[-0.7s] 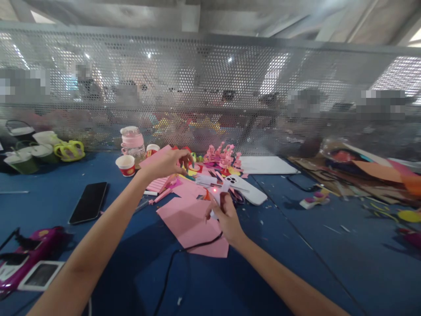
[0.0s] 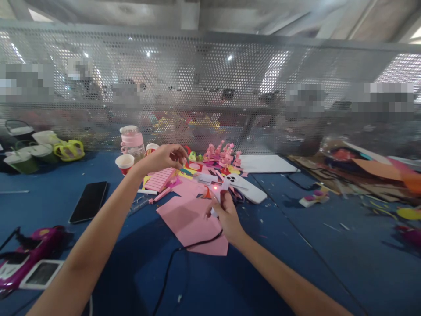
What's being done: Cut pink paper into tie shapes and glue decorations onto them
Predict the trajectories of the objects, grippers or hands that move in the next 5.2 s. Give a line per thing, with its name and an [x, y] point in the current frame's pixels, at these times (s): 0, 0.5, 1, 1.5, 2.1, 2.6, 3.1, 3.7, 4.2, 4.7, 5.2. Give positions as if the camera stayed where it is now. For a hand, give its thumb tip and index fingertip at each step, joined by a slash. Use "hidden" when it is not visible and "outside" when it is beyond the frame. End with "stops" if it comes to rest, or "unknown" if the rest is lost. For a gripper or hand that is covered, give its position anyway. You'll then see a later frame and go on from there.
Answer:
left hand: [183, 166]/[186, 159] [177, 154]/[180, 154] [195, 169]/[199, 160] [199, 175]/[205, 168] [194, 176]/[201, 170] [184, 147]/[184, 147] [194, 169]/[197, 163] [198, 176]/[203, 169] [196, 178]/[205, 171] [189, 151]/[188, 150] [179, 142]/[171, 144]
right hand: [210, 196]/[215, 196] [212, 194]/[217, 193] [211, 194]/[216, 194] [209, 197]/[213, 193] [209, 197]/[214, 195] [212, 194]/[216, 194] [212, 194]/[216, 194] [212, 197]/[215, 194] [212, 195]/[216, 194] [217, 191]/[221, 193] [217, 190]/[220, 193]

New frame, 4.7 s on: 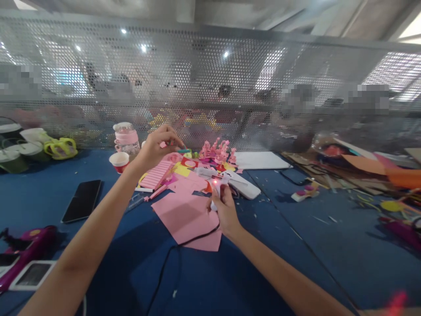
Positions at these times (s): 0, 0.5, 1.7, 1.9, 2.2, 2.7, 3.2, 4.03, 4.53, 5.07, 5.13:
left hand: [183, 148]/[182, 147] [173, 139]/[166, 141] [177, 158]/[176, 160] [179, 153]/[178, 155] [170, 146]/[174, 146] [178, 163]/[172, 169] [206, 185]/[202, 186] [209, 185]/[206, 185] [203, 187]/[203, 185] [198, 188]/[197, 186] [197, 188]/[197, 186]

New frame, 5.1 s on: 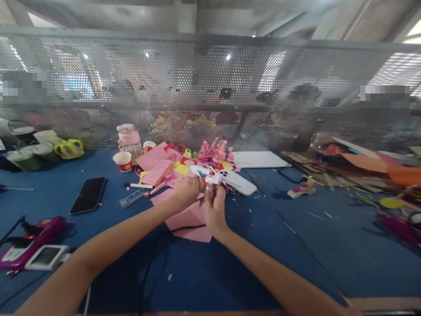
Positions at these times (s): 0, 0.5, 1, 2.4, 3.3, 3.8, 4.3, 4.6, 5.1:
white hot glue gun: [209, 178] [206, 178] [233, 168] [164, 169] [125, 180] [117, 172] stops
left hand: [195, 185]/[195, 183] [193, 185]/[192, 186] [177, 184]/[180, 183] [167, 184]/[162, 179] [130, 185]/[118, 175] [117, 182]/[110, 163] [112, 185]/[119, 170] [117, 190]/[121, 173] [115, 190]/[120, 173]
right hand: [208, 188]/[209, 187] [205, 191]/[205, 188] [235, 173]/[233, 178] [187, 208]/[193, 188] [188, 213]/[186, 205] stops

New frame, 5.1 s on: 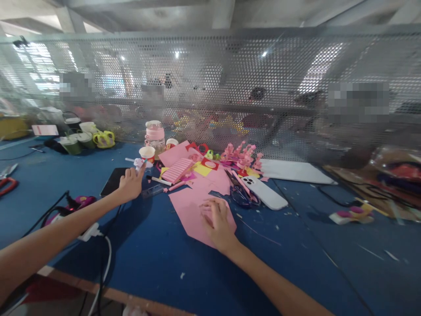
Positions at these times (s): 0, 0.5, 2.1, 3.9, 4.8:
white hot glue gun: [141, 164] [162, 158] [183, 174] [150, 157] [185, 152]
left hand: [138, 179]/[143, 164] [163, 172]/[157, 152] [183, 192]/[175, 169] [160, 167]/[142, 147] [174, 157]/[186, 138]
right hand: [204, 215]/[201, 206] [208, 207]/[208, 198] [200, 210]/[198, 193] [191, 219]/[194, 215] [193, 222]/[197, 220]

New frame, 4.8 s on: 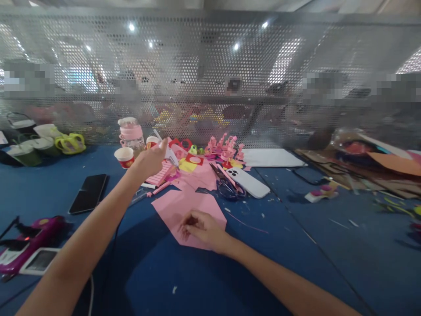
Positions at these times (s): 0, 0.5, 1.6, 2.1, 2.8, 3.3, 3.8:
white hot glue gun: [166, 152] [168, 155] [168, 160] [170, 160] [170, 161] [162, 148] [159, 144]
left hand: [155, 159]/[166, 136] [156, 158]/[165, 141] [156, 164]/[166, 145] [158, 163]/[172, 150] [159, 163]/[173, 150] [149, 156]/[159, 133] [152, 154]/[154, 127]
right hand: [182, 228]/[185, 224] [182, 228]/[185, 226] [180, 227]/[184, 226] [194, 202]/[194, 192] [187, 187]/[182, 171] [188, 185]/[182, 173] [191, 171]/[193, 164]

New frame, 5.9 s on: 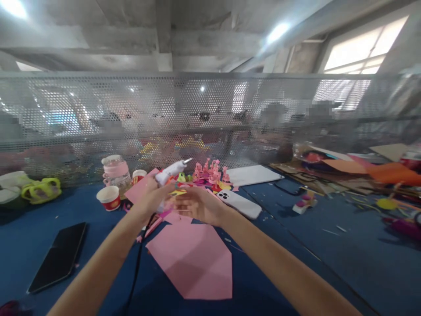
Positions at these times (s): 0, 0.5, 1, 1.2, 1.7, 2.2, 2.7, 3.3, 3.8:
white hot glue gun: [167, 174] [184, 181] [190, 200] [212, 200] [234, 198] [240, 190] [221, 203] [221, 204] [235, 198]
left hand: [175, 184]/[168, 174] [186, 194]/[180, 185] [198, 215]/[181, 201] [199, 238]/[196, 228] [252, 299]/[227, 243] [236, 290]/[224, 244] outside/[222, 275] outside/[237, 276] [224, 305]/[238, 277]
right hand: [184, 188]/[180, 196] [191, 184]/[189, 199] [188, 192]/[180, 207] [210, 197]/[209, 211] [230, 198]/[232, 204] [229, 201]/[241, 197] [219, 214]/[224, 204] [217, 215]/[222, 209] [228, 208]/[237, 210]

